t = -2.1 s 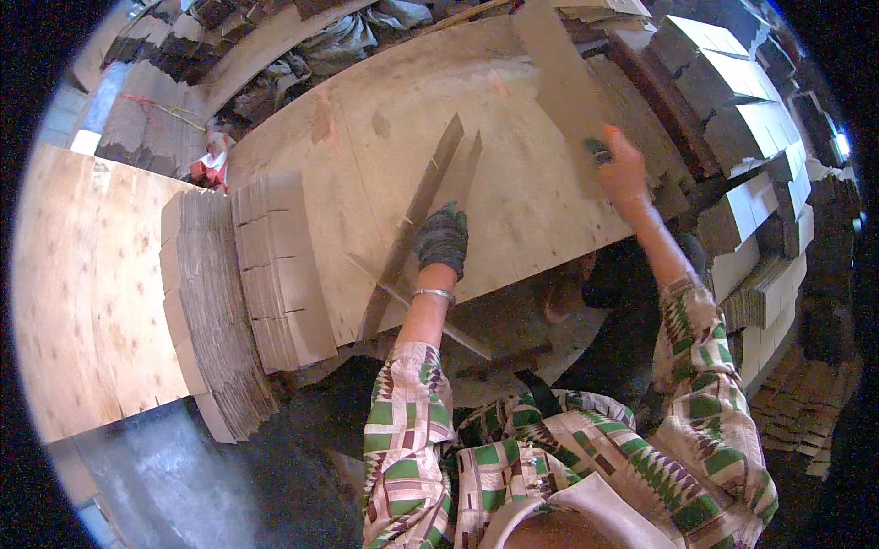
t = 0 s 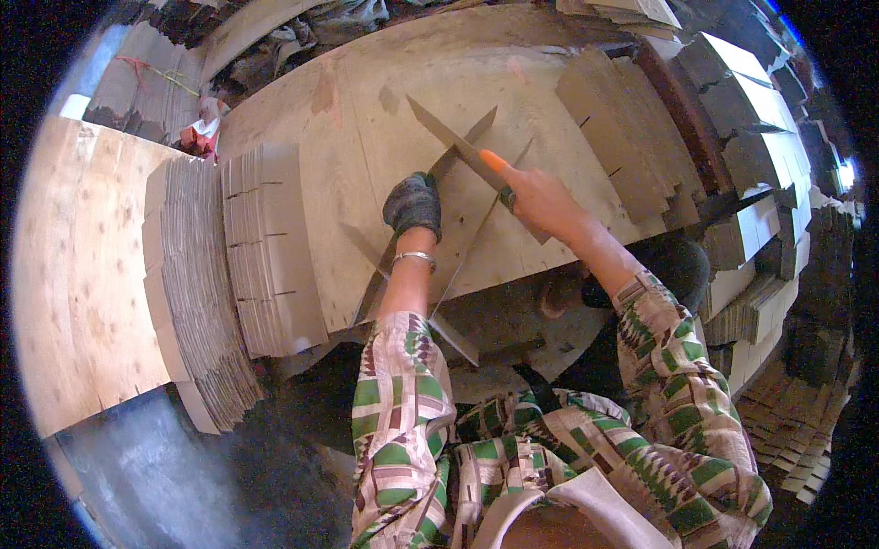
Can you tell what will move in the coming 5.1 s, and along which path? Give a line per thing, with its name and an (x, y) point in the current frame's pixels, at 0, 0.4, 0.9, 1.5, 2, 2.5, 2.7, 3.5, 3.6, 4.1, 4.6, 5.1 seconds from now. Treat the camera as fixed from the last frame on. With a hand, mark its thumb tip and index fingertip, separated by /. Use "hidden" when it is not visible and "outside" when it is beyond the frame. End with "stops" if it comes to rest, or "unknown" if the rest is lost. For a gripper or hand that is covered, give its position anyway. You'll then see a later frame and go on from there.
cardboard divider grid: (429, 226) (432, 229) (435, 237) (434, 226) (438, 222) (429, 221) (430, 218) (430, 217) (429, 216) (441, 210) (142, 280) (153, 306)
short slotted cardboard strip: (611, 130) (611, 130) (611, 130) (611, 130) (618, 99) (435, 209) (429, 211) (430, 223) (430, 222) hidden hidden hidden
left hand: (426, 180)/(422, 187) (432, 178)/(424, 186) (487, 227)/(477, 216) (474, 238)/(456, 225) (450, 266)/(442, 267) (449, 258)/(449, 259) (457, 262)/(451, 259) (396, 228)/(390, 234) (403, 223)/(389, 228) (456, 246)/(440, 233) (163, 285)/(144, 276) (313, 298)/(255, 281)
right hand: (522, 194)/(489, 151) (528, 202)/(496, 157) (530, 194)/(502, 160) (544, 190)/(535, 144) (621, 142)/(627, 112) (504, 249)/(474, 200) (500, 249)/(465, 202) (492, 257)/(454, 219) (495, 260)/(457, 220) (444, 227)/(440, 206) (479, 242)/(475, 232) (632, 165)/(637, 130)

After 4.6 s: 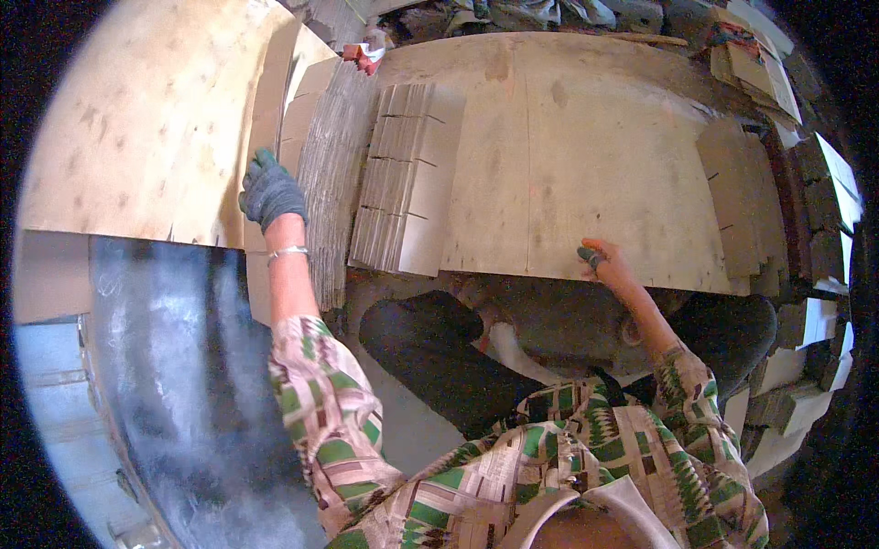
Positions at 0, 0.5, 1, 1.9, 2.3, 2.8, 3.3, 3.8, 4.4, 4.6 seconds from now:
cardboard divider grid: (268, 151) (269, 172) stops
long slotted cardboard strip: (426, 178) (426, 178) (439, 159) (594, 201) (590, 211) (595, 234) (588, 218) (580, 234) (580, 215) (580, 213)
short slotted cardboard strip: (728, 192) (728, 192) (692, 164) (537, 197) (505, 175) (518, 208) (511, 220) (510, 277) (485, 262) (487, 259)
long slotted cardboard strip: hidden hidden hidden (415, 179) (437, 158) (535, 177) (521, 176) (532, 187) (510, 189) (514, 189)
short slotted cardboard strip: hidden hidden hidden hidden hidden (721, 186) (721, 186) (721, 186) (720, 174) (701, 144)
left hand: (278, 171)/(261, 156) (414, 241)/(366, 204) (425, 223)/(418, 221) (399, 242)/(364, 217) (420, 221)/(412, 216) (499, 230)/(495, 226) (494, 218)/(471, 209) (503, 215)/(486, 203) (584, 217)/(570, 200) (581, 205)/(572, 207)
right hand: (582, 251)/(580, 241) (730, 234)/(743, 202) (704, 225)/(704, 194) (579, 224)/(568, 179) (556, 233)/(537, 181) (561, 256)/(543, 205) (549, 259)/(531, 219) (552, 275)/(537, 247) (746, 216)/(750, 206) (705, 201)/(713, 170)

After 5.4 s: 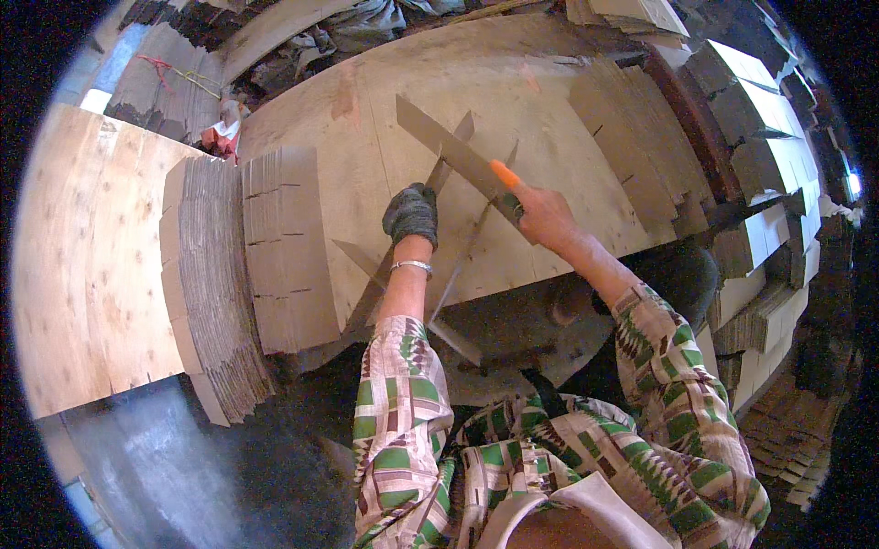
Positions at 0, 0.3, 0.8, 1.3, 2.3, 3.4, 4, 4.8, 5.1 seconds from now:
long slotted cardboard strip: (474, 236) (474, 236) (474, 236) (474, 236) (470, 245) (465, 222) (170, 291) (166, 306) (166, 306)
short slotted cardboard strip: (460, 158) (456, 164) (457, 171) (471, 183) (479, 180) hidden hidden hidden hidden
short slotted cardboard strip: (621, 144) (621, 144) (621, 144) (621, 144) (436, 197) hidden hidden hidden hidden
long slotted cardboard strip: hidden hidden hidden hidden hidden hidden (313, 243) (300, 233) (369, 205)
short slotted cardboard strip: hidden hidden hidden hidden hidden (623, 142) (623, 142) (629, 122) (429, 175)
left hand: (431, 192)/(422, 195) (421, 190)/(418, 193) (422, 189)/(419, 193) (432, 190)/(419, 189) (455, 269)/(453, 269) (476, 260)/(448, 238) (189, 297)/(173, 293) (297, 292)/(288, 289) (372, 278)/(366, 274)
right hand: (518, 207)/(497, 165) (519, 215)/(487, 169) (516, 216)/(481, 173) (525, 229)/(493, 184) (505, 255)/(483, 203) (479, 234)/(474, 205) (491, 270)/(485, 258) (682, 159)/(686, 138) (503, 224)/(480, 173)

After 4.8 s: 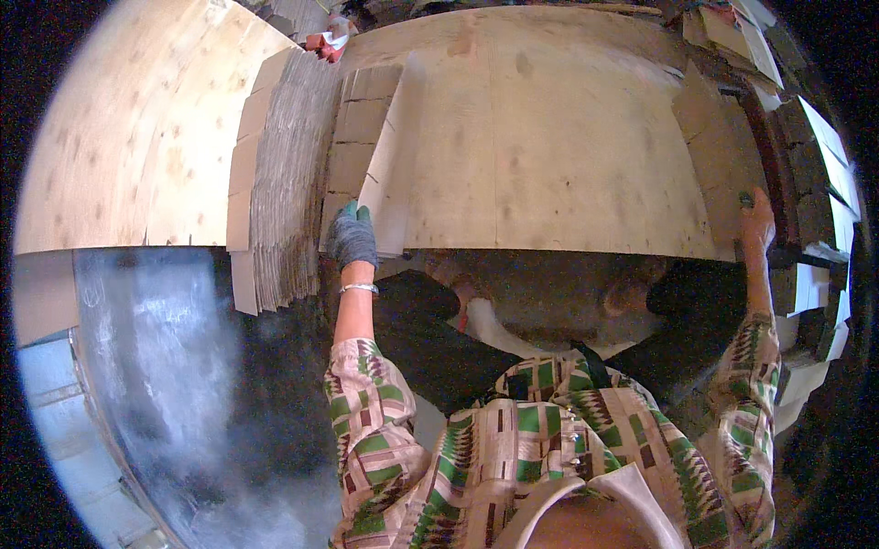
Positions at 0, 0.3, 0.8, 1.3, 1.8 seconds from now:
long slotted cardboard strip: (385, 154) (463, 147) (562, 154) (575, 173) (580, 191)
short slotted cardboard strip: (714, 151) (545, 128) (504, 161) (502, 161) (502, 193)
long slotted cardboard strip: hidden (376, 166) (376, 166) (387, 156) (521, 157)
left hand: (364, 209)/(355, 204) (448, 214)/(441, 210) (493, 212)/(461, 191) (368, 210)/(359, 207) (483, 205)/(476, 203)
right hand: (750, 202)/(757, 185) (589, 199)/(582, 146) (574, 234)/(550, 181) (543, 194)/(523, 152) (547, 237)/(515, 197)

